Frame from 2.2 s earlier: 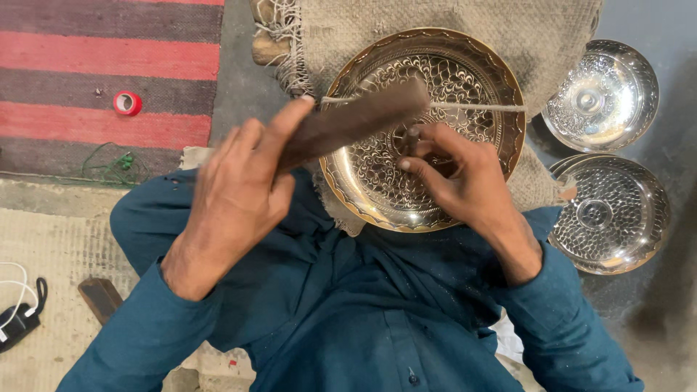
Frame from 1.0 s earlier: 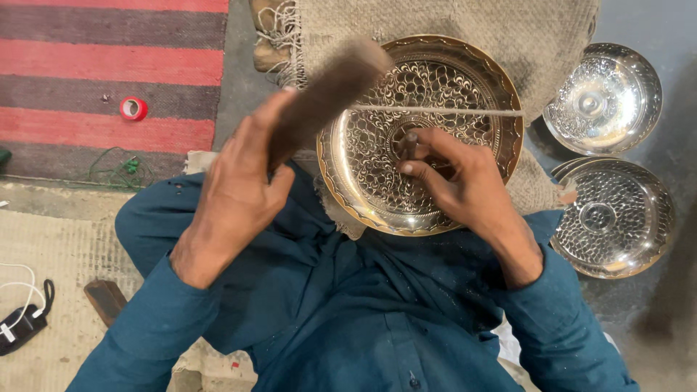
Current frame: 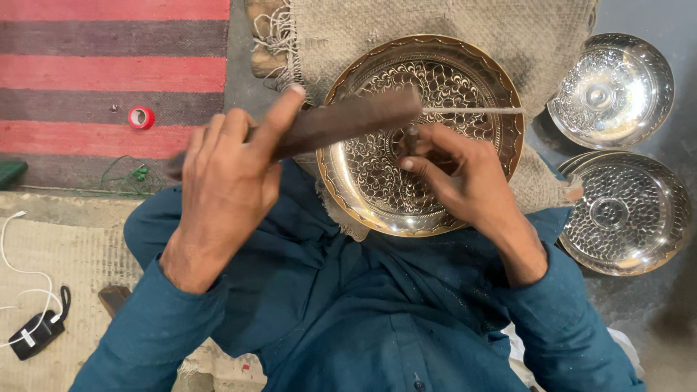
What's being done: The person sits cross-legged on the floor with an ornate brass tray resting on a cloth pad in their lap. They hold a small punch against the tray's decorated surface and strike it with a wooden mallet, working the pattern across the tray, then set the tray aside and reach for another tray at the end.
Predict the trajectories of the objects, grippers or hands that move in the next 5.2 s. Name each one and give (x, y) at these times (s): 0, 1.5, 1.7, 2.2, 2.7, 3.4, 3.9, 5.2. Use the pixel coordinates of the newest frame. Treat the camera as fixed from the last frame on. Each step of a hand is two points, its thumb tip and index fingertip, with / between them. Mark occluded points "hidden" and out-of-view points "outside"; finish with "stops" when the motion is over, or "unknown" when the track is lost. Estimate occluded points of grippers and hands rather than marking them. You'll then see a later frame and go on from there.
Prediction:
wooden mallet stick: (300, 132) (321, 130) (322, 136) (312, 133) (311, 144) (312, 103) (307, 116) (307, 149)
left hand: (267, 154)/(298, 90) (287, 175)/(299, 102) (285, 172)/(302, 109) (284, 170)/(294, 101) (275, 156)/(306, 103) (291, 164)/(290, 79) (283, 170)/(285, 96) (276, 169)/(301, 110)
right hand: (407, 166)/(404, 148) (410, 166)/(411, 139) (409, 166)/(414, 140) (408, 166)/(409, 135) (408, 166)/(410, 148) (409, 160)/(412, 134) (407, 160)/(407, 144) (410, 160)/(412, 139)

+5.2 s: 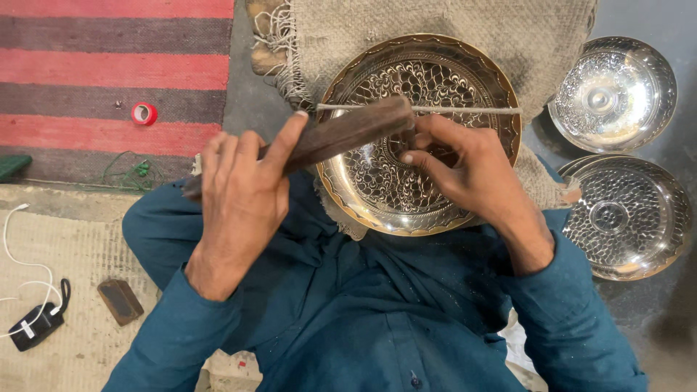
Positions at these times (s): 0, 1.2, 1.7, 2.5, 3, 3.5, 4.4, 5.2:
wooden mallet stick: (305, 147) (307, 139) (308, 136) (299, 138) (266, 139) (284, 202) (320, 108) (313, 117)
small metal punch: (407, 140) (404, 138) (405, 141) (399, 134) (456, 121) (421, 139) (413, 144) (410, 137)
left hand: (275, 166)/(300, 108) (273, 161)/(293, 102) (275, 158)/(304, 104) (266, 162)/(292, 103) (267, 193)/(251, 132) (292, 244)/(280, 197) (271, 154)/(305, 75) (272, 153)/(296, 86)
right hand: (409, 160)/(411, 139) (406, 158)/(399, 132) (406, 158)/(398, 130) (404, 154)/(399, 139) (443, 132)/(445, 114) (413, 156)/(412, 132) (404, 162)/(407, 145) (401, 154)/(404, 135)

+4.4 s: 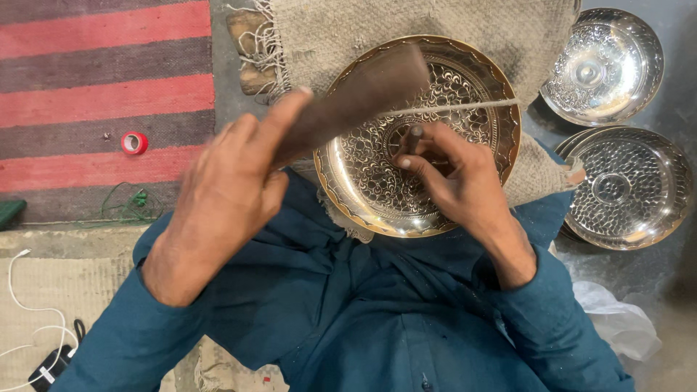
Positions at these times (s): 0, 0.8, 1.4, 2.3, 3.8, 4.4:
wooden mallet stick: (318, 122) (313, 137) (328, 120) (306, 132) (295, 329) (329, 347)
small metal punch: (412, 143) (408, 135) (407, 134) (403, 136) (574, 109) (520, 94)
left hand: (272, 171)/(298, 89) (272, 170)/(289, 101) (284, 168)/(290, 99) (260, 150)/(288, 91) (285, 358)/(284, 313) (375, 207)/(361, 208)
right hand: (404, 161)/(405, 144) (401, 154)/(401, 135) (401, 155)/(403, 133) (400, 157)/(396, 135) (551, 91)/(548, 112) (509, 97)/(509, 78)

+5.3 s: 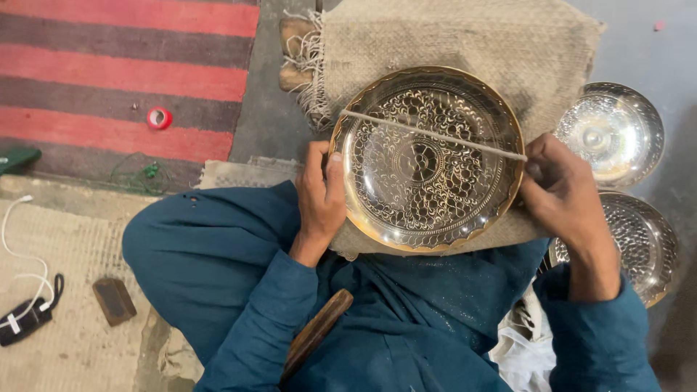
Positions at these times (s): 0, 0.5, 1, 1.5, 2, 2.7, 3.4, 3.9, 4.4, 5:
wooden mallet stick: (310, 338) (310, 338) (310, 338) (310, 338) (310, 338) (260, 294) (268, 209) (266, 175) (268, 168) (257, 161)
small metal punch: (536, 171) (611, 156) (549, 145) (542, 164) (549, 170) (384, 166) (381, 177) stops
left hand: (336, 157)/(336, 152) (314, 207)/(314, 194) (364, 217)/(348, 200) (350, 134)/(353, 127) (294, 237)/(294, 232) (275, 309)/(268, 281) (288, 247)/(282, 206) (272, 219)/(286, 156) (280, 218)/(288, 151) (278, 213)/(279, 149)
right hand: (514, 172)/(525, 170) (592, 150)/(606, 149) (524, 151)/(535, 128) (517, 155)/(534, 162) (557, 177)/(555, 166) (386, 186)/(382, 170) (383, 198)/(380, 178) (380, 199)/(380, 172) (380, 199)/(379, 179) (382, 199)/(378, 177)

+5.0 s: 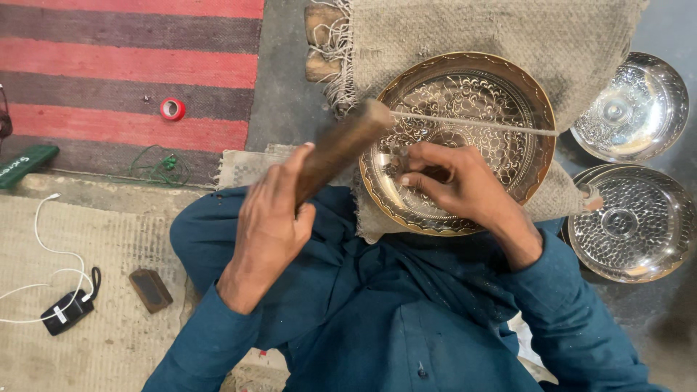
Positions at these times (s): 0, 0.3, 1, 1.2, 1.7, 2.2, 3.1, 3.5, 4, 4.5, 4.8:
wooden mallet stick: (318, 167) (318, 169) (312, 168) (313, 168) (314, 165) (298, 167) (343, 138) (338, 166) (348, 160) (375, 131) (364, 138)
small metal punch: (400, 161) (401, 163) (400, 163) (402, 160) (395, 158) (421, 148) (413, 152) stops
left hand: (305, 201)/(305, 140) (292, 193)/(307, 138) (290, 187)/(312, 137) (293, 192)/(310, 137) (288, 195)/(293, 133) (289, 202)/(279, 143) (309, 181)/(309, 104) (293, 171)/(325, 120) (295, 177)/(323, 124) (306, 180)/(313, 109) (292, 169)/(316, 103)
right hand: (404, 183)/(399, 161) (403, 182)/(400, 161) (405, 182)/(400, 161) (404, 181)/(401, 161) (399, 178)/(393, 158) (413, 168)/(412, 150) (408, 173)/(412, 144) (405, 174)/(409, 152) (406, 175)/(408, 148) (405, 173)/(407, 160) (405, 174)/(405, 149)

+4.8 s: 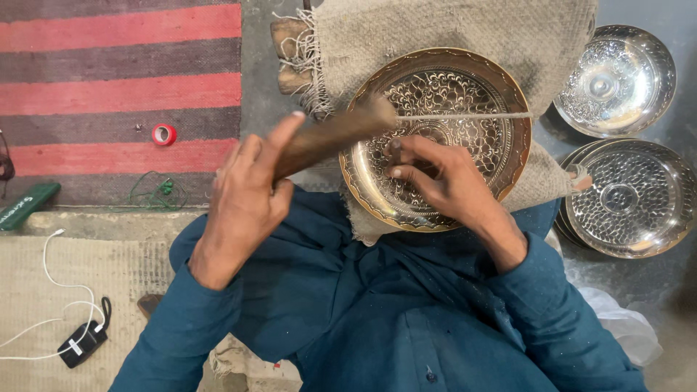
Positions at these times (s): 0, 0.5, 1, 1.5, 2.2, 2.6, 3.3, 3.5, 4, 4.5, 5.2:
wooden mallet stick: (307, 149) (296, 154) (298, 148) (316, 137) (308, 141) (317, 130) (306, 141) (311, 138) (319, 134) (306, 130) (300, 218)
small metal punch: (395, 154) (398, 154) (416, 140) (411, 148) (408, 147) (406, 147) (405, 150) (405, 149) (419, 144) (412, 150) (517, 140)
left hand: (282, 181)/(296, 114) (270, 171)/(303, 117) (280, 190)/(282, 123) (286, 176)/(306, 108) (280, 165)/(314, 103) (286, 165)/(308, 98) (275, 160)/(311, 106) (278, 163)/(310, 104) (286, 170)/(310, 101) (281, 132)/(336, 89) (283, 250)/(306, 194)
right hand: (395, 173)/(392, 149) (393, 169)/(396, 150) (408, 162)/(406, 147) (405, 165)/(414, 138) (400, 164)/(407, 139) (397, 165)/(402, 143) (399, 167)/(403, 141) (398, 167)/(401, 140) (405, 163)/(412, 139) (403, 163)/(414, 149) (501, 143)/(513, 136)

